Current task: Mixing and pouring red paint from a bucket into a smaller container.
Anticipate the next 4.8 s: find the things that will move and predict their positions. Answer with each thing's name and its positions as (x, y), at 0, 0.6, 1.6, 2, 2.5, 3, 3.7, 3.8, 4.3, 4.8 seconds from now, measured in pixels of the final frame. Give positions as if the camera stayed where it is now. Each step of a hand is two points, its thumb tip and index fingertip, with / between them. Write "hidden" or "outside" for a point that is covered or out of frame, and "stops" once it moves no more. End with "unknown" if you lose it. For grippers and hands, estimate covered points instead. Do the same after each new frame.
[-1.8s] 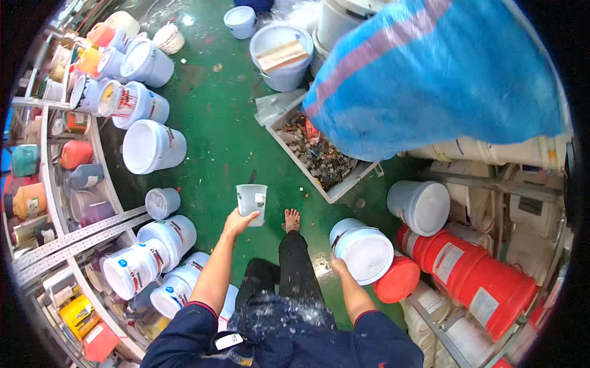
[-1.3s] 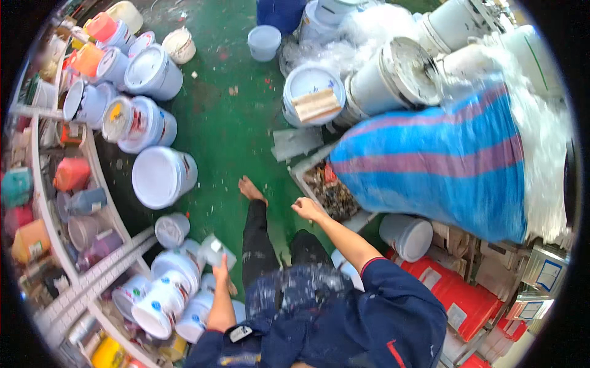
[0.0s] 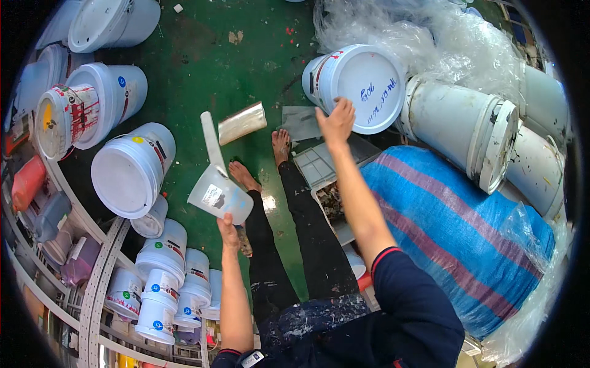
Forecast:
clear plastic cup: (220, 196) (220, 205) (247, 217) (232, 224) (213, 220) (332, 101) (378, 57) (361, 33) (368, 9) (403, 19)
long metal paint spatula: (224, 182) (222, 192) (232, 189) (213, 201) (191, 178) (328, 189) (474, 165) (477, 134) (404, 81) (415, 92)
white bucket lid with red-coated underside: (366, 89) (407, 89) (145, 170) (131, 173) (133, 171) (133, 171) (133, 171) (133, 171) (133, 171) hidden
left hand: (227, 212)/(234, 205) (225, 219)/(231, 214) (257, 225)/(260, 221) (238, 237)/(227, 222) (233, 252)/(207, 219) (307, 110)/(346, 127) (394, 63)/(363, 52) (370, 31)/(348, 23) (365, 12)/(365, 1) (407, 24)/(421, 14)
right hand: (320, 112)/(335, 105) (399, 105)/(406, 108) (177, 144)/(166, 150) (144, 156)/(145, 159) (297, 206)/(311, 205) (307, 213)/(350, 183) (488, 198)/(482, 192) (495, 168)/(487, 164) (428, 94)/(416, 96) (440, 93)/(430, 98)

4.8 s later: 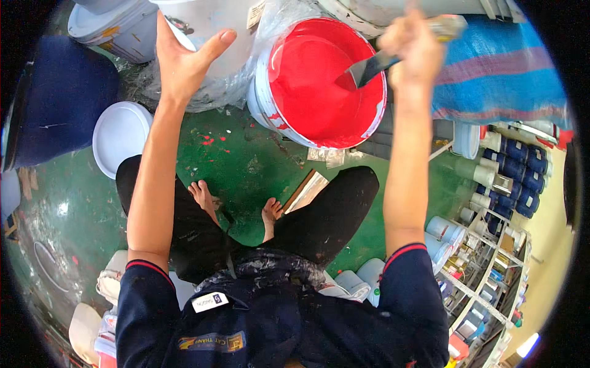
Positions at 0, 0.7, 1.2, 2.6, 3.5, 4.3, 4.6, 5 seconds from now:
clear plastic cup: (214, 35) (228, 48) (250, 63) (236, 19) (232, 24) (255, 17) (254, 20) (235, 17)
long metal paint spatula: (383, 61) (339, 72) (338, 75) (329, 60) (394, 51) (375, 66) (338, 61) (411, 69)
left hand: (233, 34)/outside (232, 103)/(194, 13) (256, 89)/(227, 0) (257, 62)/outside (242, 62)/outside (263, 59)/outside (259, 59)/outside (235, 51)/outside
right hand: (394, 12)/(401, 39) (360, 13)/(358, 32) (356, 25)/(354, 32) (323, 33)/(323, 50) (454, 33)/(437, 51) (383, 24)/(388, 46) (368, 31)/(366, 51) (460, 39)/(449, 65)

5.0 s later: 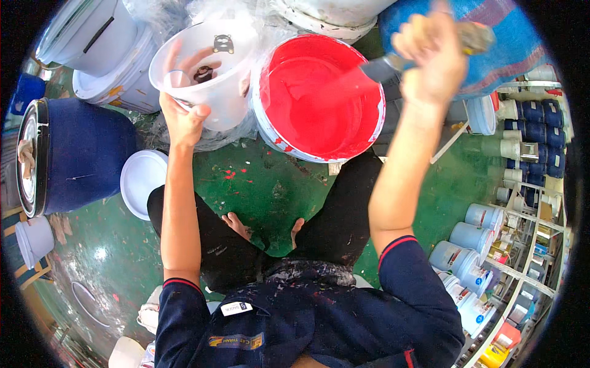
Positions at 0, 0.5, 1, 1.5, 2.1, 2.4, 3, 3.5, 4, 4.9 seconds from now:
clear plastic cup: (208, 74) (208, 96) (212, 103) (212, 142) (195, 81) (224, 71) (333, 72) (335, 89) (308, 88) (291, 96)
long metal paint spatula: (383, 69) (365, 83) (400, 79) (388, 72) (308, 80) (363, 70) (438, 85) (422, 84) (397, 74) (389, 91)
left hand: (213, 107)/(186, 44) (169, 78)/(215, 70) (205, 83)/(211, 86) (223, 136)/(205, 121) (204, 109)/(182, 57) (237, 105)/(200, 51) (336, 105)/(326, 38) (336, 119)/(335, 61) (315, 118)/(301, 56) (297, 130)/(275, 65)
right hand: (419, 18)/(418, 49) (357, 39)/(373, 63) (437, 19)/(441, 57) (416, 13)/(426, 50) (302, 50)/(308, 59) (371, 11)/(382, 43) (495, 38)/(489, 71) (460, 38)/(451, 67) (419, 33)/(422, 59) (453, 85)/(433, 99)

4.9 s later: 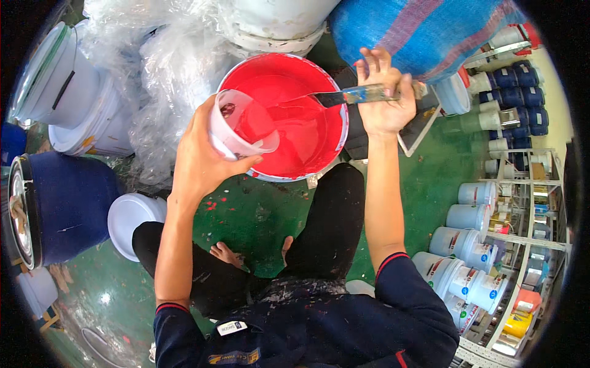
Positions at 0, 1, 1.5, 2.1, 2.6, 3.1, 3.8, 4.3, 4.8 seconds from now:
clear plastic cup: (242, 125) (223, 137) (225, 138) (224, 138) (224, 139) (223, 141) stops
long metal paint spatula: (341, 97) (338, 85) (295, 87) (284, 92) (275, 91) (270, 96) (320, 75) (262, 99) (251, 122)
left hand: (254, 157)/(221, 97) (235, 167)/(212, 106) (238, 162)/(210, 108) (236, 165)/(210, 109) (239, 164)/(211, 110) (235, 164)/(210, 108) (234, 167)/(205, 112) stops
right hand: (407, 75)/(389, 94) (456, 14)/(445, 47) (337, 32)/(340, 57) (328, 35)/(339, 60) (317, 28)/(317, 53) (290, 48)/(293, 66) outside/(456, 43) (268, 62)/(273, 74) (267, 85)/(272, 103)

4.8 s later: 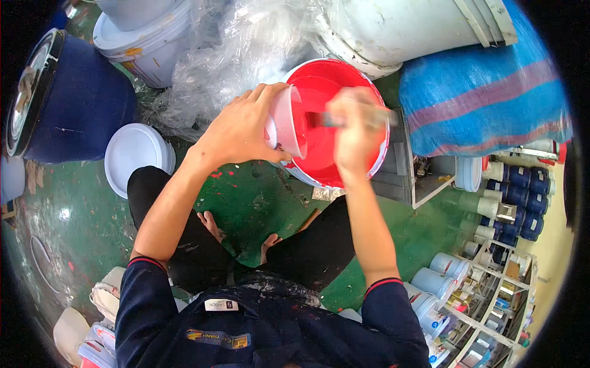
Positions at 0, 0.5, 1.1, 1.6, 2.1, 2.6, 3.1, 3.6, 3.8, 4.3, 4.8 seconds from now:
long metal paint spatula: (330, 120) (405, 143) (434, 133) (391, 102) (325, 118) (429, 162) (408, 118) (355, 106) (431, 152) (391, 113) (329, 118)
right hand: (362, 98)/(357, 114) (512, 145)/(494, 171) (542, 150)/(526, 173) (453, 75)/(438, 86) (337, 91)/(334, 105) (537, 189)/(520, 205) (508, 119)/(496, 140) (401, 76)/(397, 97) (540, 173)/(520, 198) (470, 98)/(463, 126) (358, 89)/(355, 112)

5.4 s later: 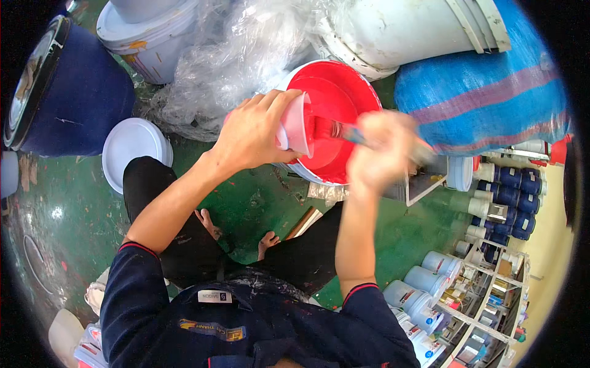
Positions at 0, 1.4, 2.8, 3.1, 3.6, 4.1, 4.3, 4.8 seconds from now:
long metal paint spatula: (350, 132) (418, 158) (424, 143) (347, 127) (436, 149) (340, 100) (392, 102) (332, 112)
right hand: (395, 125)/(392, 140) (527, 202)/(509, 216) (525, 167)/(516, 186) (409, 132)/(398, 141) (549, 179)/(533, 196) (373, 73)/(374, 95) (467, 87)/(459, 112) (365, 88)/(363, 108)

